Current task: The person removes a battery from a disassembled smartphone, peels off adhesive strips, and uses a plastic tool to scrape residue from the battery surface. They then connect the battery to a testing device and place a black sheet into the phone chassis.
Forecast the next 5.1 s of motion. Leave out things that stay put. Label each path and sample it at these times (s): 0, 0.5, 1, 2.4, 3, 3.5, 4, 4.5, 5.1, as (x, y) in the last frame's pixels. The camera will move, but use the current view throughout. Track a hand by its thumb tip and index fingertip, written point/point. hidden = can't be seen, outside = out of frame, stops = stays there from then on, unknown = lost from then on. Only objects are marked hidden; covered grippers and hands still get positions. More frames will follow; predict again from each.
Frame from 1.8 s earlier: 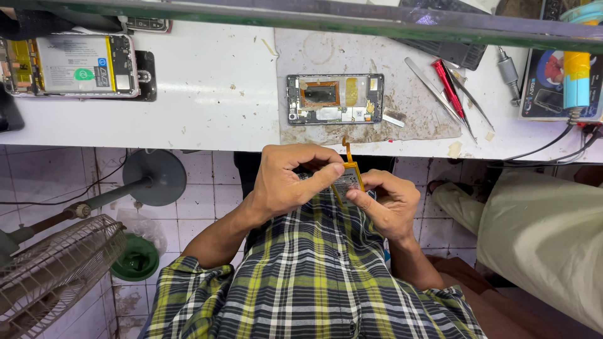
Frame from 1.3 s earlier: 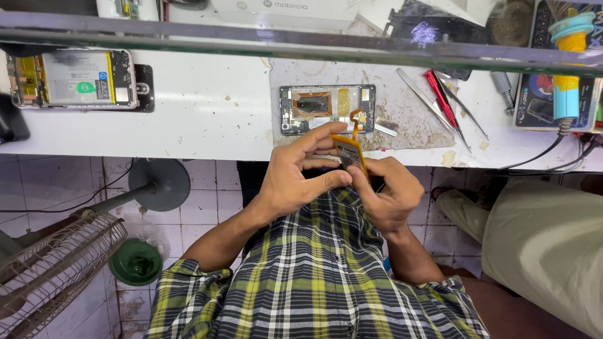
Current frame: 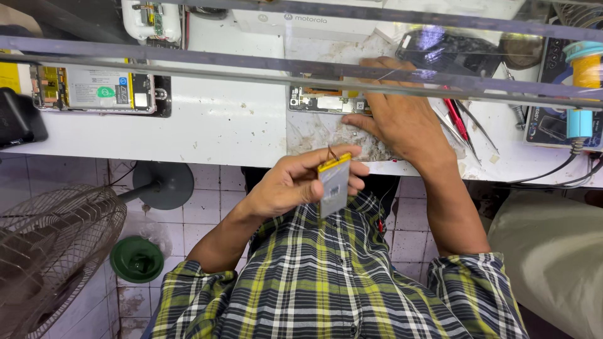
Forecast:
yellow-edged Huawei battery: (334, 186) (337, 201) (334, 156) (342, 155) (343, 155) (342, 161) stops
straight silver tweezers: (445, 123) (445, 123) (445, 123) (393, 175) (385, 177) (393, 178) (388, 180) (389, 182) (381, 179)
left hand: (319, 189)/(354, 149) (323, 177)/(377, 172) (348, 159)/(347, 122) (354, 147)/(350, 128) (356, 148)/(350, 123) (356, 155)/(357, 130) stops
right hand: (347, 122)/(360, 81) (405, 135)/(419, 127) (393, 148)/(406, 130) (376, 161)/(394, 163) (369, 154)/(379, 153) (380, 162)/(389, 157) (373, 163)/(384, 161) (375, 166)/(384, 163) (366, 158)/(375, 160)

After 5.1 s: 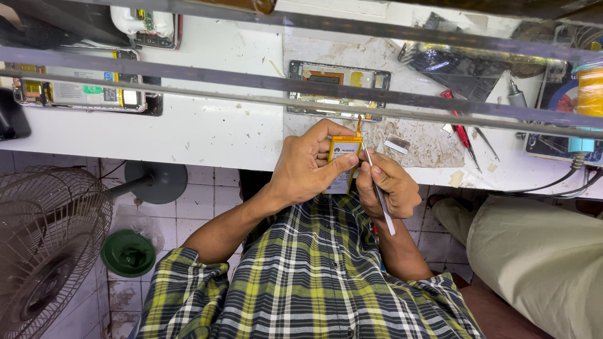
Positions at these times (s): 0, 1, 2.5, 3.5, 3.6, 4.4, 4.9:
yellow-edged Huawei battery: (342, 165) (344, 171) (345, 166) (346, 177) (347, 178) (355, 168) (353, 169)
straight silver tweezers: (379, 189) (433, 185) (406, 187) (418, 182) (395, 186) (402, 153) (401, 158)
left hand: (353, 159)/(350, 135) (360, 169)/(365, 145) (359, 159)/(360, 134) (359, 174)/(369, 150) (360, 175)/(370, 150) (360, 175)/(358, 167) (362, 177)/(358, 166)
right hand: (364, 163)/(373, 166) (414, 165)/(414, 157) (383, 166)/(398, 168) (396, 177)/(399, 163) (370, 166)/(383, 160) (389, 147)/(391, 144) (365, 185)/(380, 153)

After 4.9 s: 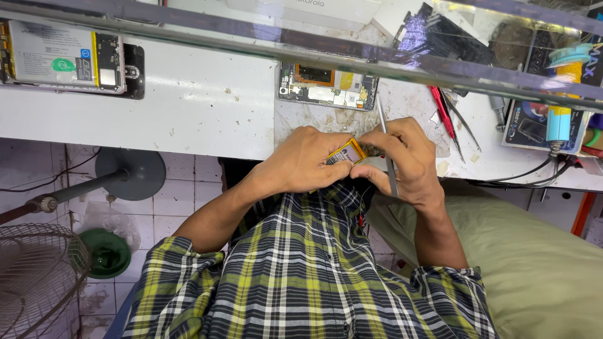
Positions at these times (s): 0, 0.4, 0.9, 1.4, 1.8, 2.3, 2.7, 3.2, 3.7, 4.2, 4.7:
yellow-edged Huawei battery: (341, 159) (341, 161) (339, 169) (348, 172) (350, 178) (344, 168) (343, 174) (347, 182) (322, 167) (341, 175) (346, 174)
straight silver tweezers: (387, 147) (389, 156) (438, 140) (412, 173) (392, 160) (421, 187) (423, 204) (410, 216) (415, 220) (415, 224) (409, 218)
small piece of yellow tape: hidden (359, 148) (420, 110) (407, 123) stops
left hand: (350, 166)/(345, 156) (344, 171)/(339, 164) (345, 182)/(349, 173) (355, 184)/(363, 172) (355, 191)/(357, 181) (343, 148)/(371, 154) (339, 156)/(364, 168) (342, 165)/(373, 168) (331, 142)/(330, 173) (344, 167)/(350, 171) (360, 174)/(360, 156)
right hand: (352, 174)/(368, 142) (367, 150)/(369, 147) (414, 116)/(421, 113) (376, 188)/(389, 153) (373, 172)/(375, 164) (414, 189)/(419, 154) (406, 187)/(414, 173) (395, 199)/(401, 180) (383, 196)/(405, 188) (385, 199)/(402, 192) (384, 186)/(396, 179)

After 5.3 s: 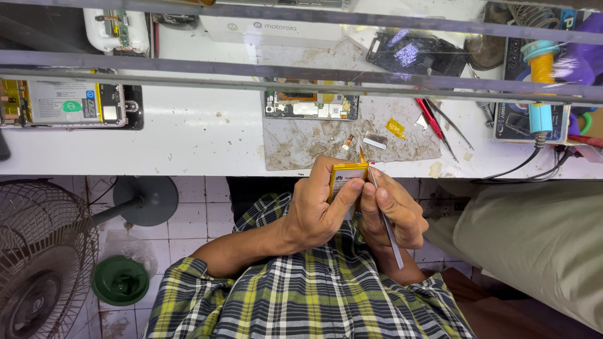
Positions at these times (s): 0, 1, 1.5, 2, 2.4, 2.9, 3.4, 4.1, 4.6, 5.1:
yellow-edged Huawei battery: (346, 186) (348, 185) (346, 189) (348, 210) (351, 208) (339, 183) (326, 161) (251, 146) (323, 168) (325, 170)
straight silver tweezers: (385, 217) (401, 199) (396, 191) (403, 184) (411, 188) (425, 218) (462, 209) (437, 188) (400, 207) (386, 203)
long strip of yellow tape: hidden hidden (370, 172) (378, 185) (378, 197) (383, 200) (392, 183) (403, 163) hidden hidden
left hand: (357, 185)/(349, 171) (363, 189)/(353, 171) (357, 193)/(355, 180) (359, 215)/(364, 218) (355, 217)/(352, 203) (351, 189)/(356, 185) (329, 163)/(332, 151) (260, 134)/(269, 124) (330, 171)/(337, 154) (344, 173)/(333, 172)
right hand: (369, 185)/(379, 189) (374, 176)/(380, 166) (380, 178)/(377, 173) (390, 176)/(385, 176) (397, 192)/(394, 188) (408, 215)/(411, 214) (448, 219)/(447, 181) (398, 163)/(416, 163) (370, 180)/(375, 170) (362, 179)/(365, 168)

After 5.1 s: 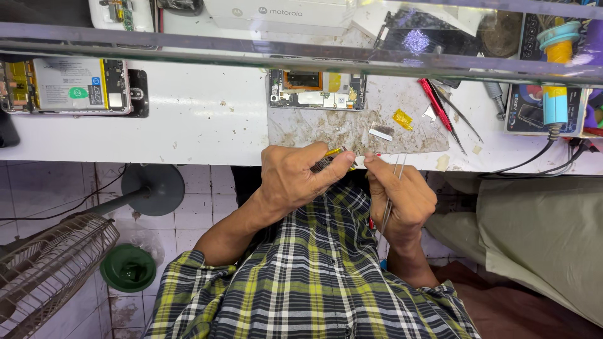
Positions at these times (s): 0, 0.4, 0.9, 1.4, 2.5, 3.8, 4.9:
yellow-edged Huawei battery: (331, 160) (336, 160) (341, 168) (341, 173) (343, 171) (314, 146) (319, 149)
straight silver tweezers: (392, 194) (389, 198) (397, 188) (401, 182) (426, 117) stops
left hand: (350, 164)/(339, 162) (351, 164)/(345, 152) (355, 176)/(350, 155) (354, 182)/(345, 167) (361, 204)/(356, 144) (324, 161)/(333, 129) (316, 181)/(343, 154)
right hand: (368, 170)/(371, 158) (362, 173)/(366, 165) (371, 164)/(372, 157) (376, 165)/(367, 169) (375, 167)/(370, 169) (387, 189)/(389, 184) (348, 174)/(343, 162)

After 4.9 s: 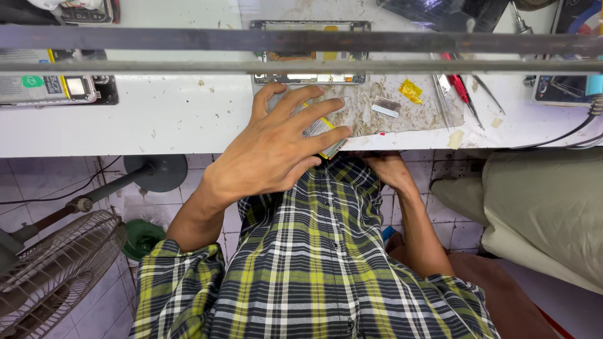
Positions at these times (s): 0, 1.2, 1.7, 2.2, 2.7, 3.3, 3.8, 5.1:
test lead cable with red and black clips: hidden (415, 190) (455, 165) (324, 193) (346, 183) (338, 184) (348, 167) (355, 179)
left hand: (317, 163)/(345, 133) (392, 214)/(394, 212) (342, 173)/(346, 165) (320, 208)/(339, 190) (334, 188)/(337, 179) (328, 185)/(330, 181) (336, 161)/(342, 158) (341, 176)/(339, 171)
right hand: (353, 149)/(347, 136) (550, 321)/(540, 316) (533, 289)/(528, 275) (344, 216)/(345, 210) (356, 188)/(356, 179) (346, 189)/(348, 184) (360, 173)/(361, 159) (363, 169)/(364, 168)

